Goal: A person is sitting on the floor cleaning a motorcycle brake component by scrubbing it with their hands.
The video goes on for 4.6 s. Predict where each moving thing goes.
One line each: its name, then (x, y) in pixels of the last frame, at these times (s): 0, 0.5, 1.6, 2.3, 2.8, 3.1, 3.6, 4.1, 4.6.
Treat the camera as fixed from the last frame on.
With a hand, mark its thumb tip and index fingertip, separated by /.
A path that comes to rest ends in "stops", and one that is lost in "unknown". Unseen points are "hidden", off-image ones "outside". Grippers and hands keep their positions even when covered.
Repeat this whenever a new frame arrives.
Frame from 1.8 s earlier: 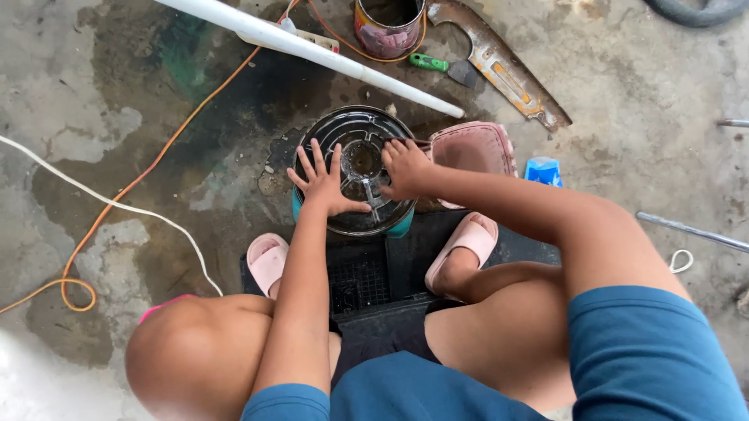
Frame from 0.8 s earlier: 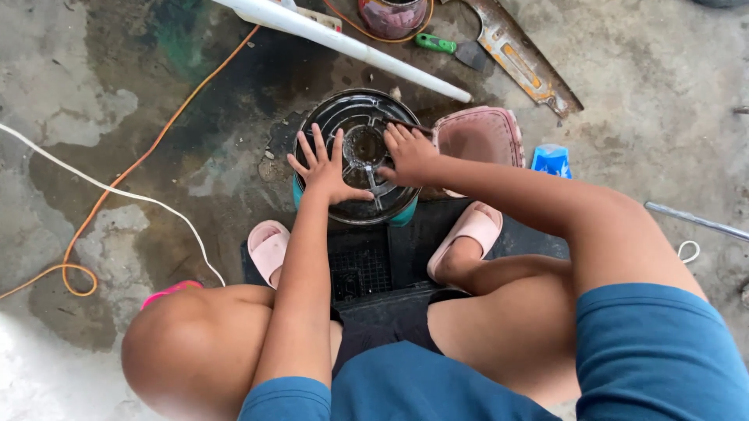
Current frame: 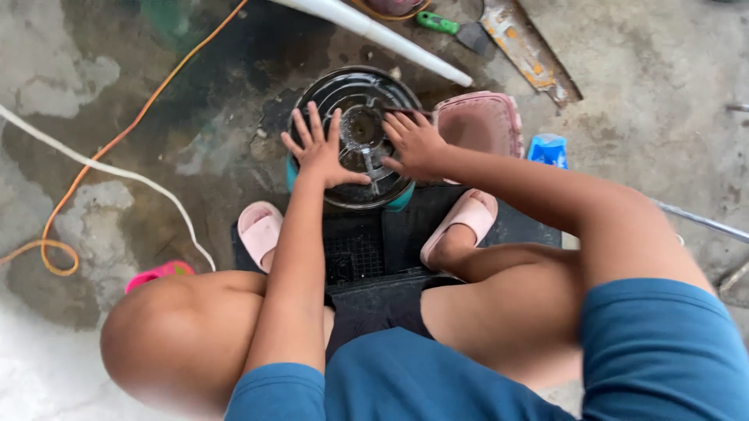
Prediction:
folded dark brown sandpaper: (410, 113) (409, 107) (416, 116) (418, 132) (416, 119) (415, 117) (413, 107) (414, 106) (416, 123)
right hand: (380, 161)/(385, 122) (389, 161)/(390, 122) (382, 166)/(385, 123) (377, 189)/(374, 142) (375, 185)/(369, 133) (373, 183)/(365, 131) (375, 171)/(369, 121) (375, 167)/(370, 118) (376, 183)/(372, 132)

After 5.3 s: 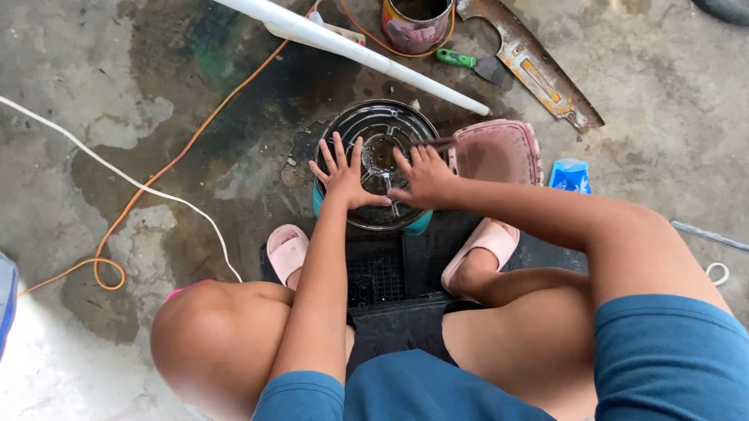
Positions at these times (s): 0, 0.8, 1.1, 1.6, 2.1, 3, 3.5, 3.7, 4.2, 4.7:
folded dark brown sandpaper: (433, 144) (426, 138) (427, 136) (428, 148) (424, 146) (419, 135) (427, 152) (418, 139) (427, 150) (425, 143)
right hand: (390, 193)/(396, 148) (394, 189)/(398, 141) (398, 187)/(399, 142) (389, 209)/(387, 158) (382, 207)/(379, 147) (395, 191)/(387, 131) (406, 209)/(394, 150) (397, 199)/(387, 141) (402, 213)/(391, 150) (399, 211)/(390, 142)

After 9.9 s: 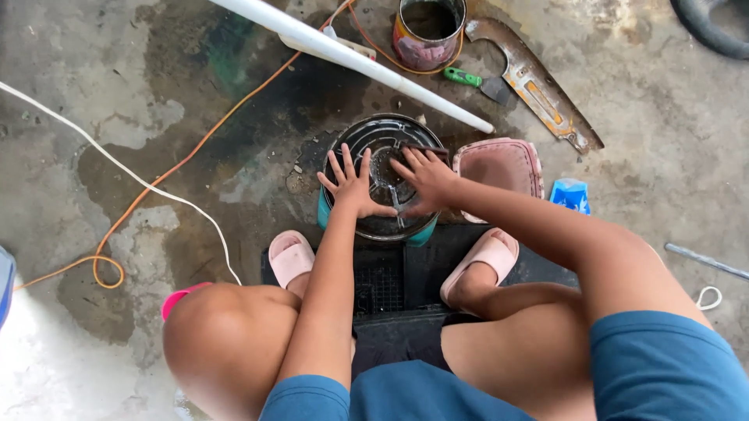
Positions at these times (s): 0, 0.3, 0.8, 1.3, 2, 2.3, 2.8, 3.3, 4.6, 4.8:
folded dark brown sandpaper: (425, 151) (429, 154) (423, 149) (426, 152) (430, 155) (434, 158) (435, 176) (436, 168) (439, 177) (437, 167)
right hand: (404, 219)/(390, 158) (411, 222)/(398, 161) (391, 214)/(392, 149) (388, 209)/(398, 152) (389, 206)/(400, 156) (393, 207)/(403, 158) (389, 222)/(402, 173) (385, 217)/(402, 164) (394, 226)/(402, 167) (390, 220)/(402, 162)

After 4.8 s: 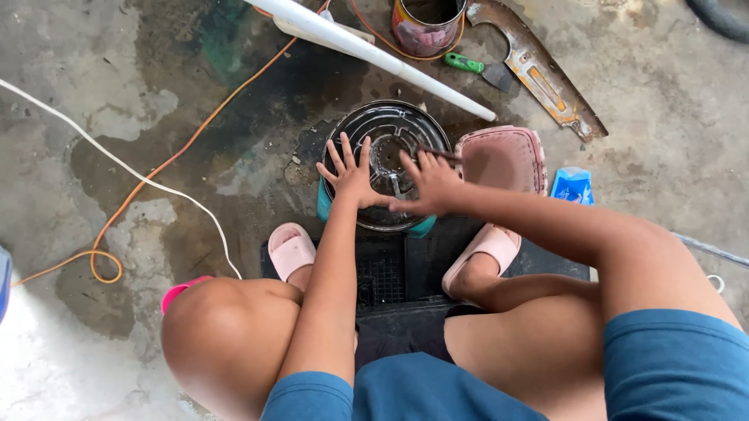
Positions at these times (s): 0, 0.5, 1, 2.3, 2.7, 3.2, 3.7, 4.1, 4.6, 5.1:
folded dark brown sandpaper: (439, 154) (433, 152) (431, 150) (428, 157) (431, 154) (422, 149) (425, 154) (422, 150) (426, 158) (426, 159)
right hand: (391, 209)/(403, 150) (389, 208)/(396, 144) (389, 205)/(398, 143) (384, 195)/(408, 149) (386, 181)/(410, 138) (378, 179)/(402, 133) (384, 185)/(407, 144) (382, 184)/(408, 137) (389, 192)/(410, 147) (396, 178)/(410, 146)

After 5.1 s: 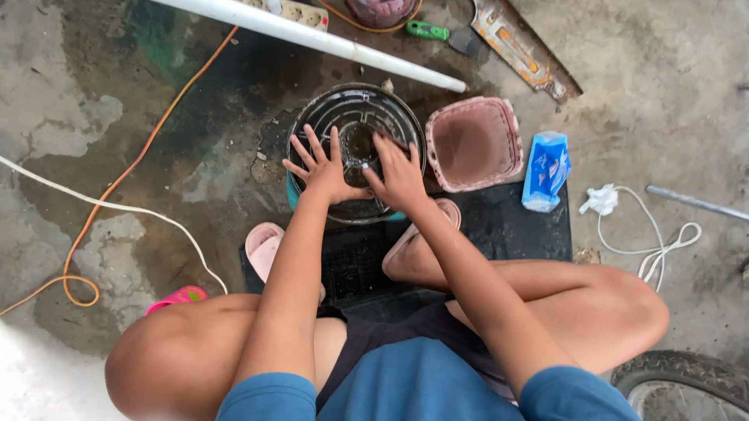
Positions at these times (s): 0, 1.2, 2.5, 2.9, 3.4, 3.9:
folded dark brown sandpaper: (394, 145) (403, 158) (413, 157) (413, 174) (413, 161) (398, 193)
right hand: (365, 168)/(375, 132) (364, 183)/(388, 142) (369, 175)/(406, 140) (361, 197)/(398, 159) (377, 180)/(408, 144) (361, 213)/(388, 177)

